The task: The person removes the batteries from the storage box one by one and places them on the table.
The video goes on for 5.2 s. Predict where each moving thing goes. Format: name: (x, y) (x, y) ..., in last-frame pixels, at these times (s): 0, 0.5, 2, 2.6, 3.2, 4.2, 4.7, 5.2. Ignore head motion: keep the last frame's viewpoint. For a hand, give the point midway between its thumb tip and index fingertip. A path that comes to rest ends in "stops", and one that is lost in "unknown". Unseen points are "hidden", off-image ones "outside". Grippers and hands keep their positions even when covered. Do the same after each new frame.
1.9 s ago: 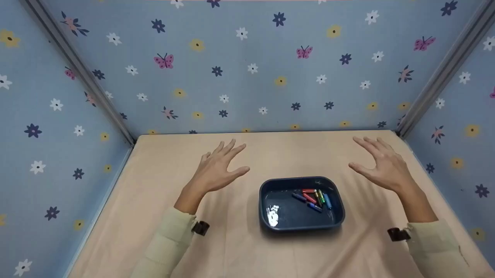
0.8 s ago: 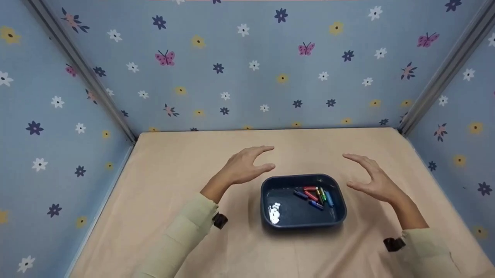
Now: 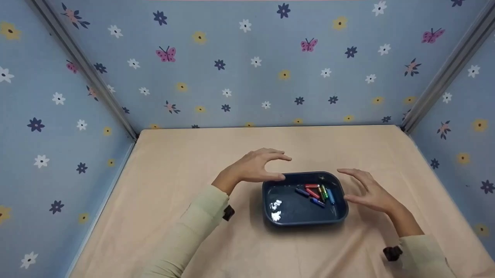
left hand: (282, 165) (282, 166) (298, 180) (301, 187) (303, 189) (298, 195) stops
right hand: (335, 180) (333, 188) stops

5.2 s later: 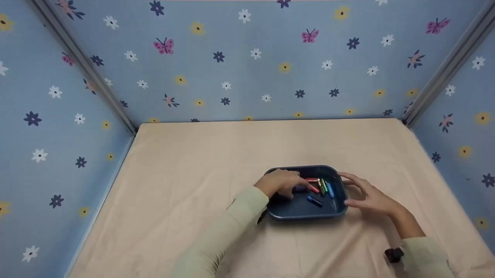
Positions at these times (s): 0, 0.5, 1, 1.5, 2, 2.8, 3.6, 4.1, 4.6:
dark blue battery: (300, 189) (296, 192) (295, 193) (295, 191) (295, 189) (276, 179) (248, 172) (241, 170) (239, 172)
left hand: (295, 189) (290, 189) (288, 190) (290, 188) (290, 186) (271, 177) (244, 171) (236, 168) (235, 170)

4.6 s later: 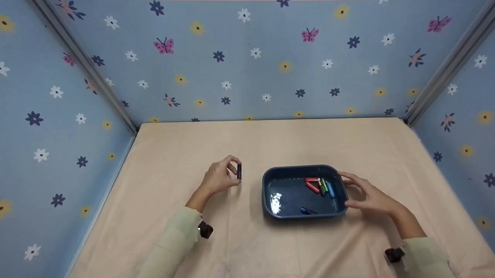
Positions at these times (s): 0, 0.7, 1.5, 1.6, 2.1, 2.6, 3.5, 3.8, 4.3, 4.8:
dark blue battery: (239, 171) (238, 182) stops
left hand: (235, 169) (233, 180) (234, 182) (234, 182) (237, 173) (250, 172) (282, 183) (291, 184) (302, 191) (306, 197)

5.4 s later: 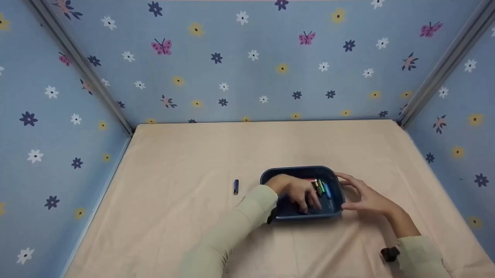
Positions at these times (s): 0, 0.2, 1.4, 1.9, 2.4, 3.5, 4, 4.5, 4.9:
black and blue battery: (309, 212) (308, 212) (305, 207) (304, 203) (304, 201) (303, 199) (303, 199) (302, 198) (300, 194)
left hand: (307, 208) (305, 209) (299, 206) (297, 201) (299, 201) (297, 199) (298, 196) (297, 196) (295, 190)

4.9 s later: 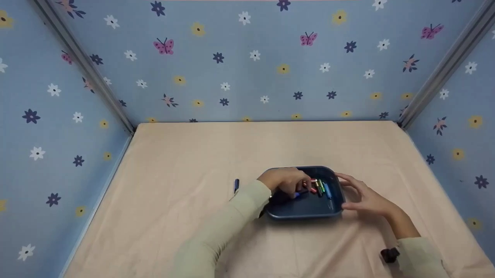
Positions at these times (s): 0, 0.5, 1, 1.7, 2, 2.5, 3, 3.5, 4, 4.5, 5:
black and blue battery: (300, 194) (295, 188) (284, 179) (263, 173) (250, 169) (238, 166) (226, 167) (227, 179) (232, 183) stops
left hand: (295, 190) (289, 185) (279, 177) (257, 171) (245, 168) (234, 164) (221, 165) (222, 176) (227, 182) stops

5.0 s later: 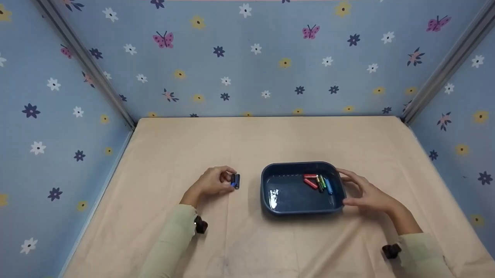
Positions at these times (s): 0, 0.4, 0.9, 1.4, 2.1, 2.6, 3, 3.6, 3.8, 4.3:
left hand: (230, 178) (229, 171) (229, 165) (236, 161) (253, 167) (267, 166) (278, 169) (294, 172) (296, 174) (303, 178)

